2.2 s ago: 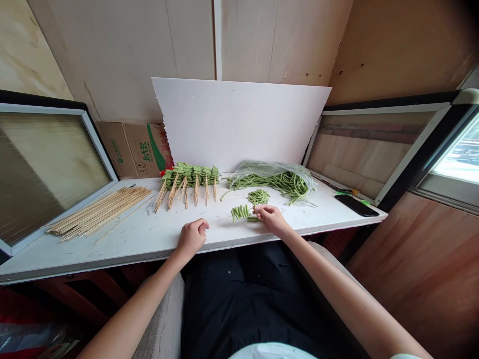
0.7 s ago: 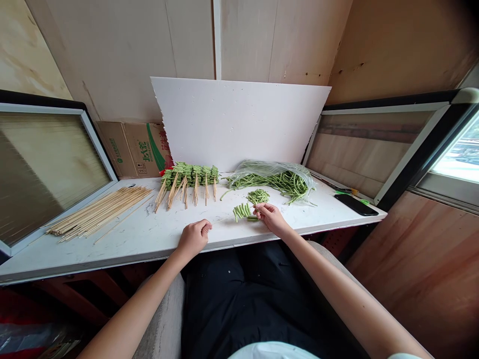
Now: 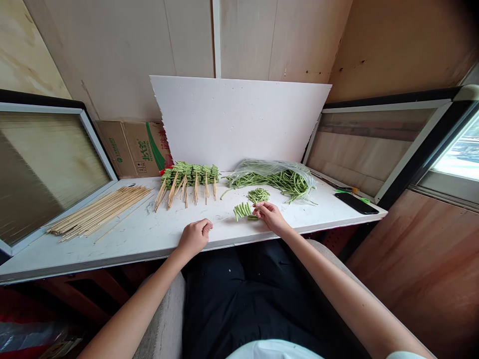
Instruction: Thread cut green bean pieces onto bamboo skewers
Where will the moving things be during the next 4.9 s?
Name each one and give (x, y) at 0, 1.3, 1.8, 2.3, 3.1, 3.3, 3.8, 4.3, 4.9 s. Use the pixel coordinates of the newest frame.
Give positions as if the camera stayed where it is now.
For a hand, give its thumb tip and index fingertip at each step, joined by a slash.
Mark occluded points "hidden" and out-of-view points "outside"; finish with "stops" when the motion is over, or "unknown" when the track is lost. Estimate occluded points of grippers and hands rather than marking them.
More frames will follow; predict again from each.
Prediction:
cut green bean piece: hidden hidden hidden hidden hidden hidden hidden (251, 214) (260, 205)
right hand: (257, 204)/(255, 208) (256, 204)/(254, 209) (255, 205)/(253, 210) (254, 206)/(254, 212) (255, 204)/(255, 208) (256, 205)/(255, 208) (253, 208)/(253, 212) (252, 214)/(254, 213) (259, 204)/(257, 205)

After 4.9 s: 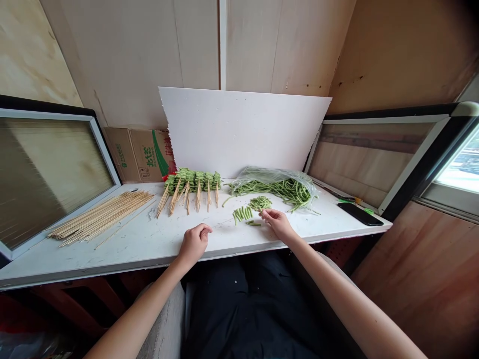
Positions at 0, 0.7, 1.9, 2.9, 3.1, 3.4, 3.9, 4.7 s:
cut green bean piece: (263, 213) (260, 215) (259, 215) (252, 209) hidden hidden hidden hidden
cut green bean piece: hidden hidden hidden (252, 224) (252, 221) (262, 213) stops
right hand: (261, 212)/(260, 214) (262, 212)/(259, 215) (261, 212)/(258, 215) (252, 227)/(253, 226) (255, 220)/(257, 222) (261, 212)/(259, 213) stops

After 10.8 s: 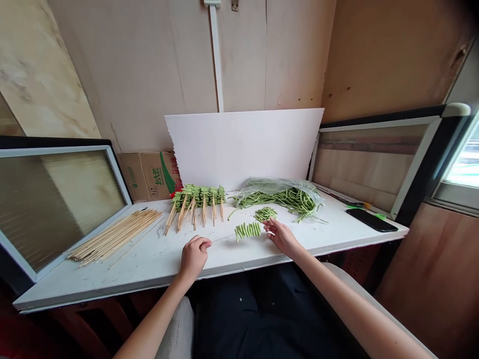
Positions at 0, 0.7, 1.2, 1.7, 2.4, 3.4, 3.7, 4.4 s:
bamboo skewer with green bean pieces: (244, 231) (241, 237) (239, 248) (241, 245) (241, 247) (244, 246) (243, 248) (223, 219)
left hand: (205, 243)/(211, 244) (203, 243)/(210, 245) (219, 249)/(222, 243) (245, 277)/(244, 249) (246, 274)/(247, 251) (243, 271)/(246, 250) (214, 247)/(218, 244) (191, 236)/(194, 239)
right hand: (270, 217)/(264, 224) (270, 217)/(262, 222) (248, 246)/(238, 244) (244, 253)/(238, 249) (251, 246)/(244, 248) (246, 250)/(247, 242) (265, 222)/(262, 225) (267, 224)/(267, 226)

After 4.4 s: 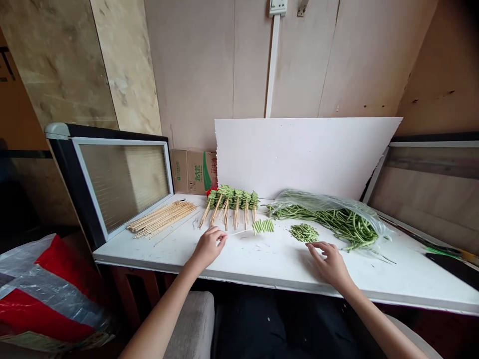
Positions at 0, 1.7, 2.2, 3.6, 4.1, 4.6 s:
bamboo skewer with green bean pieces: (258, 227) (215, 195) (215, 195) (215, 194) (211, 197) (211, 197)
left hand: (225, 237)/(227, 240) (208, 205)/(208, 207) (215, 207)/(211, 209) (218, 207)/(217, 211) (189, 215)/(190, 215) (166, 228)/(167, 226)

